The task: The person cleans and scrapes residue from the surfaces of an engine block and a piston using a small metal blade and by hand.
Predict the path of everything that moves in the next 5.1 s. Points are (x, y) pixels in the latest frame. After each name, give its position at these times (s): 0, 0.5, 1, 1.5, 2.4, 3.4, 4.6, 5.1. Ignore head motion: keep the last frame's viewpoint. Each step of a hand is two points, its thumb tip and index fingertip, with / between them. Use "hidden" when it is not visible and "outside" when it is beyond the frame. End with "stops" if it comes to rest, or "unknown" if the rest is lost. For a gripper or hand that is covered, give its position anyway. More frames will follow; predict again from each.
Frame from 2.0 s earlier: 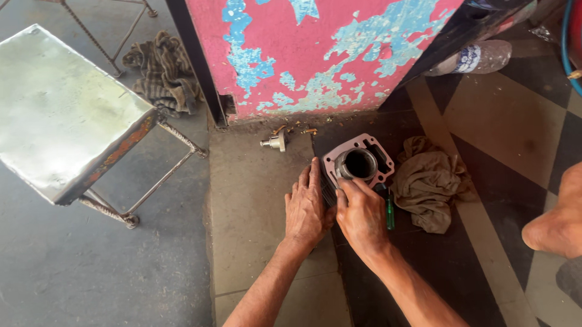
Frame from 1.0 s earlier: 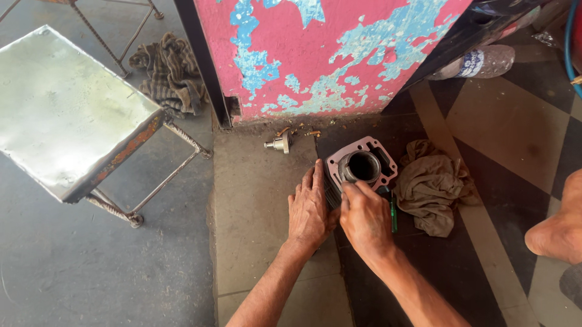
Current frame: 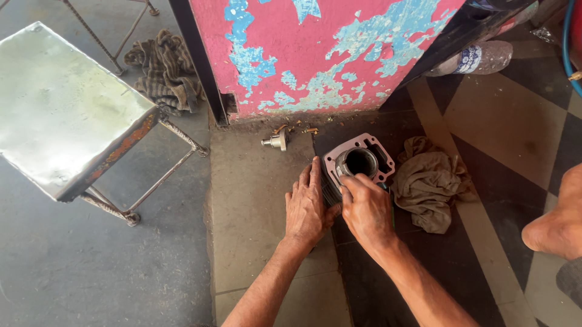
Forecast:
engine cylinder block with pink gasket: (357, 166) (359, 166) (356, 168) (352, 169) (341, 158) stops
small metal blade: (344, 173) (343, 183) (379, 171) (368, 154) (332, 181) (328, 176) (321, 166) (326, 172)
left hand: (341, 209)/(313, 156) (341, 210)/(312, 157) (352, 214)/(311, 155) (348, 213)/(310, 153) (333, 199)/(309, 153) (334, 199)/(299, 154) (319, 196)/(300, 151) (320, 198)/(302, 153)
right hand: (345, 190)/(344, 181) (345, 191)/(343, 180) (380, 191)/(383, 172) (376, 165)/(377, 166) (341, 186)/(344, 182) (339, 194)/(340, 181) (328, 187)/(333, 191) (327, 185)/(328, 183)

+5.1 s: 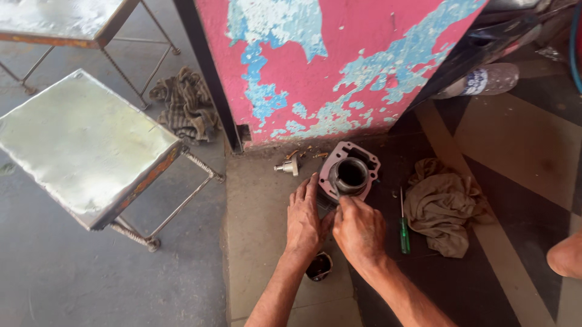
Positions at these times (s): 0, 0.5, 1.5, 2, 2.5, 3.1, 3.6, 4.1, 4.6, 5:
small metal blade: (336, 191) (331, 181) (332, 179) (338, 192) (333, 185) (336, 189) (335, 187) (340, 191) (332, 183) (333, 182)

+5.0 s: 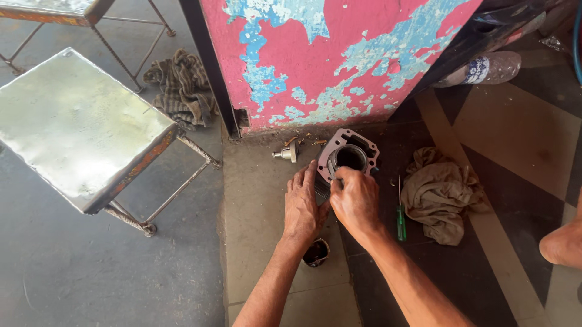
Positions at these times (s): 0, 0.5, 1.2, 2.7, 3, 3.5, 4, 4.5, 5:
engine cylinder block with pink gasket: (348, 160) (347, 164) (351, 167) (352, 168) (350, 166) (349, 165) (349, 172) (348, 170) (340, 180)
small metal blade: (332, 172) (335, 181) (337, 185) (336, 182) (335, 180) (334, 178) (395, 179) (371, 136) (367, 154)
left hand: (329, 203)/(312, 159) (334, 207)/(318, 178) (328, 202)/(319, 180) (326, 197)/(319, 178) (323, 204)/(317, 178) (322, 203)/(318, 178) (351, 212)/(319, 175) (366, 215)/(317, 164) (352, 219)/(309, 159)
right hand: (335, 185)/(337, 186) (338, 192)/(341, 189) (336, 191)/(337, 191) (335, 189)/(337, 187) (335, 189)/(336, 187) (335, 189)/(338, 188) (396, 196)/(395, 196) (374, 147)/(374, 150) (369, 169)/(374, 174)

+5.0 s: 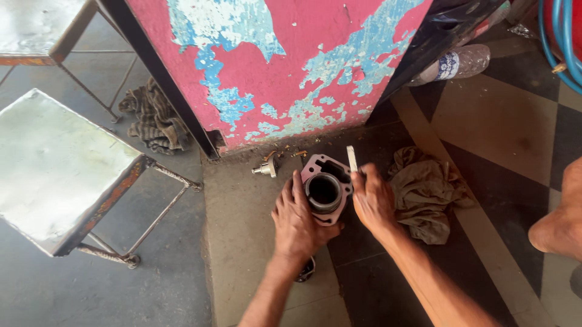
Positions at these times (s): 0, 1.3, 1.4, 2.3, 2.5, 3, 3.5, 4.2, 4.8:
engine cylinder block with pink gasket: (325, 189) (307, 184) stops
small metal blade: (352, 159) (325, 180) (326, 186) (328, 181) stops
left hand: (341, 227)/(291, 171) (303, 216)/(271, 166) stops
right hand: (356, 174)/(361, 178) (343, 196)/(335, 182) (347, 198)/(334, 181) (353, 193)/(336, 179) (355, 191)/(338, 179) (349, 190)/(335, 177) (351, 190)/(337, 175) (350, 189)/(336, 175) (354, 193)/(336, 177)

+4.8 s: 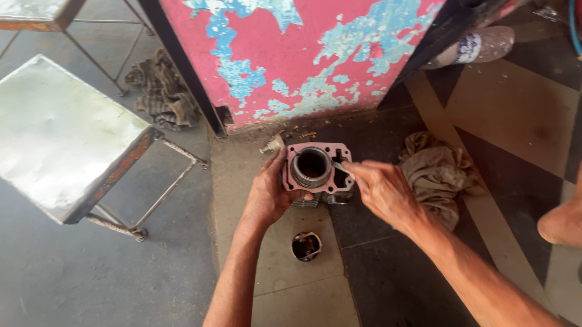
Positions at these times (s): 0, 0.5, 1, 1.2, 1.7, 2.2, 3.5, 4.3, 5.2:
small metal blade: (339, 166) (339, 177) (340, 172) (338, 176) (338, 180) (339, 179) (339, 184) (338, 184) (330, 192)
right hand: (364, 180)/(346, 163) (352, 184)/(345, 171) (350, 181)/(343, 170) (352, 186)/(344, 175) (347, 188)/(344, 176) (347, 188)/(341, 176) (347, 191)/(341, 181) (343, 196)/(336, 186) (334, 199)/(330, 191)

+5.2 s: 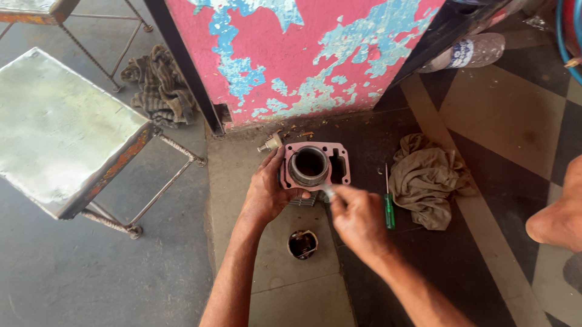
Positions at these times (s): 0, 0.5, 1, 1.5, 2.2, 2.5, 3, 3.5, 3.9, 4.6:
small metal blade: (328, 192) (341, 184) (347, 171) (336, 147) (332, 154) stops
left hand: (310, 197)/(281, 145) (308, 199)/(282, 147) (305, 174)/(271, 131) (343, 198)/(292, 144) (328, 210)/(314, 160) (323, 210)/(309, 160) (318, 212)/(310, 156) stops
right hand: (333, 199)/(329, 191) (350, 199)/(346, 186) (358, 176)/(352, 170) (349, 152)/(339, 142) (344, 158)/(335, 150) (344, 154)/(339, 147) (340, 159)/(332, 152) stops

